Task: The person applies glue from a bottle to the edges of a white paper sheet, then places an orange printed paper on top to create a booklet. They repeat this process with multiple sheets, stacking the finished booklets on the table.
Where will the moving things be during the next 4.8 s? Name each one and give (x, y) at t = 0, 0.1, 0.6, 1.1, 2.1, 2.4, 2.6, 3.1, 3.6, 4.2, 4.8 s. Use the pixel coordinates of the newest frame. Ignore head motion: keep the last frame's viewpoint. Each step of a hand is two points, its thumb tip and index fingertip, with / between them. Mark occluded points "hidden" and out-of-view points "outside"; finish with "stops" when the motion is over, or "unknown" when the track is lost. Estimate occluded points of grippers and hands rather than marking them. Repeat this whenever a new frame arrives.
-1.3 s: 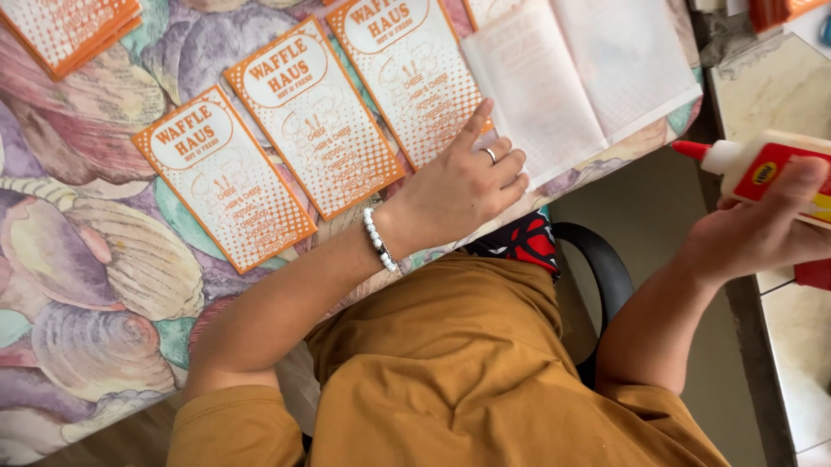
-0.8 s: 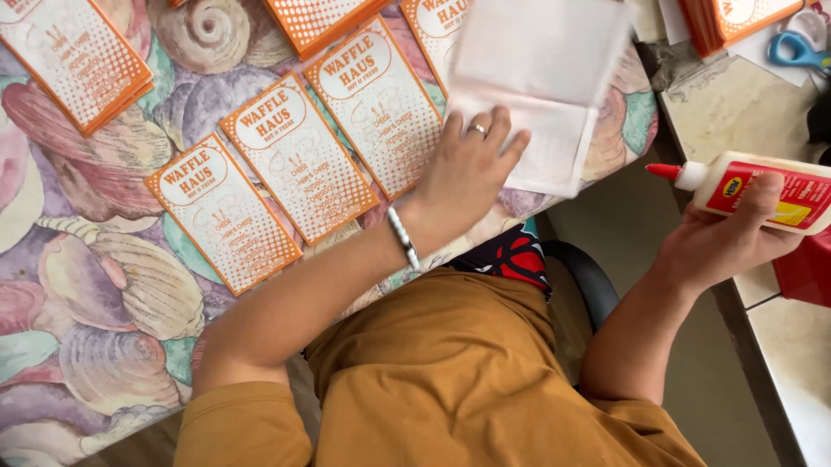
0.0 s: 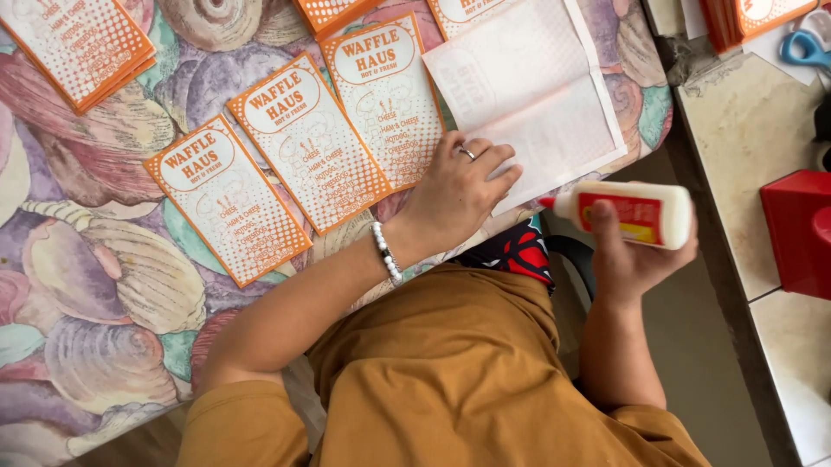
white glue bottle with red label and nozzle: (623, 214) (592, 220) (568, 217) (564, 223) (636, 197) (687, 180) (652, 192) (707, 173) (742, 169) (636, 195) (791, 136)
left hand: (514, 192)/(515, 172) (506, 198)/(512, 175) (495, 200)/(508, 175) (507, 217)/(506, 175) (495, 205)/(507, 175) (493, 204)/(506, 175) (494, 205)/(506, 175) (492, 205)/(504, 176) (494, 205)/(505, 175) (494, 207)/(507, 176) (503, 183)/(507, 171)
right hand: (594, 200)/(635, 201) (561, 209)/(606, 202) (549, 207)/(585, 212) (545, 212)/(601, 208) (625, 176)/(659, 184) (672, 161)/(718, 170) (647, 171)/(687, 179) (700, 153)/(754, 161) (730, 155)/(795, 175) (620, 179)/(660, 188) (793, 117)/(799, 122)

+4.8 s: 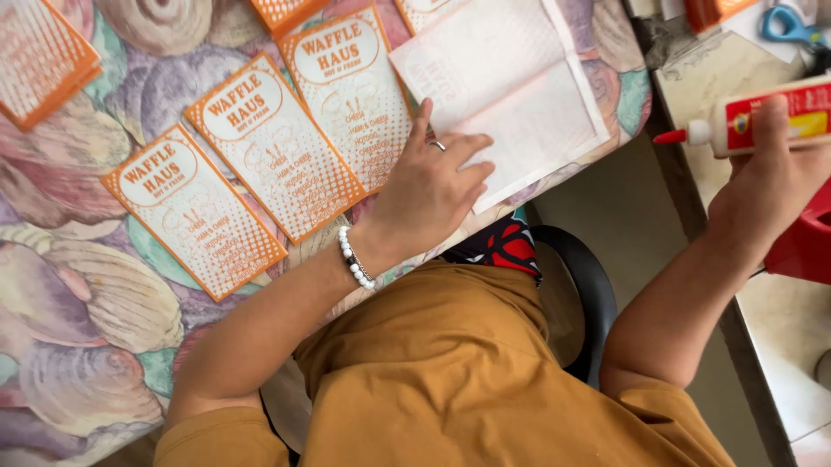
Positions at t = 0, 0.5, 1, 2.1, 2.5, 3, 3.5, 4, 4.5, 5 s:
white glue bottle with red label and nozzle: (773, 119) (752, 95) stops
folding white paper sheet with orange Waffle Haus print: (500, 97) (516, 96) (584, 148) (518, 228) (460, 249) (412, 226) (429, 234) (448, 207) (438, 218) (468, 215)
left hand: (481, 182)/(485, 169) (474, 113)/(447, 1) (546, 239)/(565, 156) (483, 215)/(474, 192) (416, 218)/(414, 212) (347, 204)/(338, 188) (399, 220)/(375, 180) (326, 206)/(324, 187) (306, 217)/(314, 202) (347, 206)/(349, 194)
right hand: (774, 100)/(781, 104) (767, 73)/outside (662, 205)/(710, 181) (570, 211)/(710, 135) (507, 235)/(682, 133) (486, 205)/(568, 87) (462, 219)/(503, 95) (545, 173)/(673, 70) (550, 169)/(665, 65) (577, 163)/(658, 84)

